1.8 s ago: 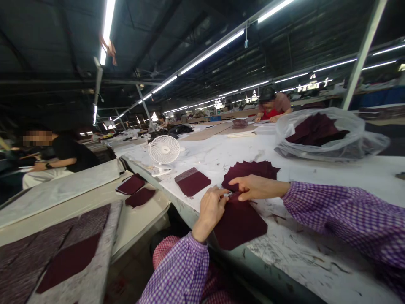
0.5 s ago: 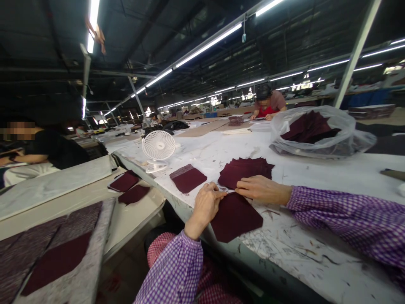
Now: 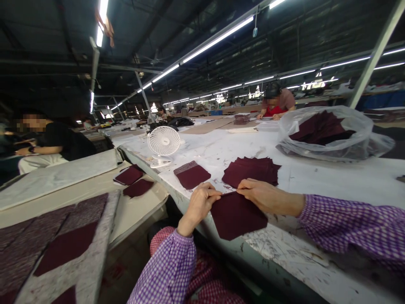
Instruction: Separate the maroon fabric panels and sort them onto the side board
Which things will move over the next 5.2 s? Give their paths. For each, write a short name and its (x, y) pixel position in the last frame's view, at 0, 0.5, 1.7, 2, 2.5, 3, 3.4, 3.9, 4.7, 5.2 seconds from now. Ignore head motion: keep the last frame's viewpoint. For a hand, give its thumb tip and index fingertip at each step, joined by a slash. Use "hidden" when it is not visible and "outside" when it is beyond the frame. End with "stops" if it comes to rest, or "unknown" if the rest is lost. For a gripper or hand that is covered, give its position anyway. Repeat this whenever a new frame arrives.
maroon fabric panel: (237, 215) (234, 216) (246, 175) (250, 167) stops
maroon fabric panel: (192, 175) (192, 175) (192, 171) (193, 172) (191, 173) (140, 172) (187, 183) (233, 212) (234, 211) (239, 217)
left hand: (221, 195)/(226, 194) (209, 197)/(213, 200) (192, 178)/(195, 179) (192, 178)/(194, 179) (189, 175)/(189, 176) (134, 180)/(131, 177) (188, 194)/(188, 194) (221, 206)/(223, 208) (228, 177)/(225, 192) (229, 194)/(235, 194)
right hand: (244, 195)/(237, 197) (238, 194)/(220, 195) (239, 159)/(234, 157) (204, 167)/(197, 168) (199, 173)/(200, 175) (192, 179)/(192, 174) (198, 167)/(197, 180) (233, 183)/(227, 182) (243, 198)/(228, 185) (247, 186)/(240, 189)

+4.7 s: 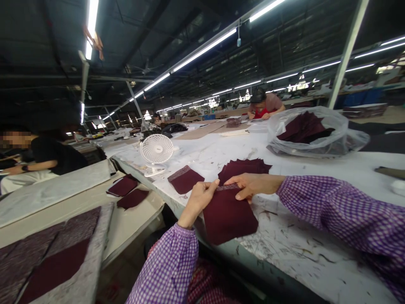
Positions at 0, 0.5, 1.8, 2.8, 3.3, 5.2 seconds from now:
maroon fabric panel: (229, 215) (234, 220) (234, 220) (229, 222) (229, 222) (243, 169)
maroon fabric panel: (185, 179) (185, 179) (185, 179) (185, 179) (185, 179) (150, 186)
left hand: (221, 181)/(220, 197) (224, 197)/(230, 198) (224, 197)/(234, 197) (206, 202)/(208, 204) (198, 202)/(200, 206) (143, 191)/(143, 190)
right hand: (237, 201)/(222, 188) (241, 189)/(234, 191) (240, 192)/(233, 196) (234, 199)/(216, 203) (225, 200)/(211, 203) (186, 180)/(187, 180)

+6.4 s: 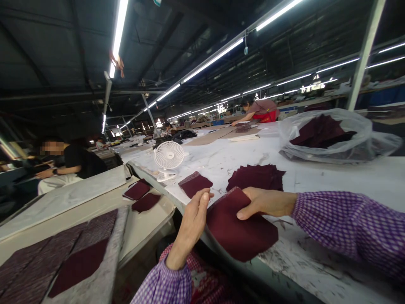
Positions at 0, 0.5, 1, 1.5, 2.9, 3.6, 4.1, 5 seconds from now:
maroon fabric panel: (239, 225) (245, 229) (245, 229) (244, 230) (234, 230) (250, 183) (255, 175) (255, 175)
maroon fabric panel: (195, 184) (195, 184) (195, 184) (195, 184) (195, 184) (195, 181) (194, 182) (176, 201)
left hand: (204, 194)/(211, 192) (230, 204)/(238, 204) (230, 204)/(238, 204) (232, 204)/(239, 208) (201, 205)/(205, 205) (201, 189)/(203, 189) (194, 186)/(194, 186) (163, 191)/(164, 195)
right hand: (241, 221)/(231, 215) (247, 193)/(243, 196) (248, 198)/(247, 201) (253, 201)/(247, 202) (235, 210)/(220, 205) (256, 167)/(252, 162) (200, 185)/(201, 187) (200, 185)/(208, 202)

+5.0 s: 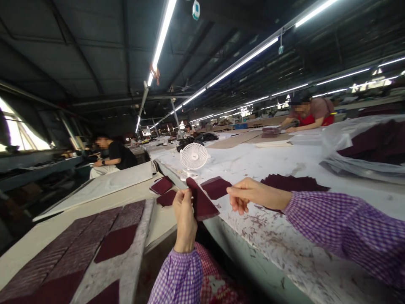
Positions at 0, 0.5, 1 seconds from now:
maroon fabric panel: (201, 201) (253, 207) (270, 246)
left hand: (189, 189)/(190, 193) (248, 234)/(255, 236) (254, 209)/(256, 206)
right hand: (227, 189)/(234, 208) (245, 198)/(242, 209) (273, 230)/(274, 226)

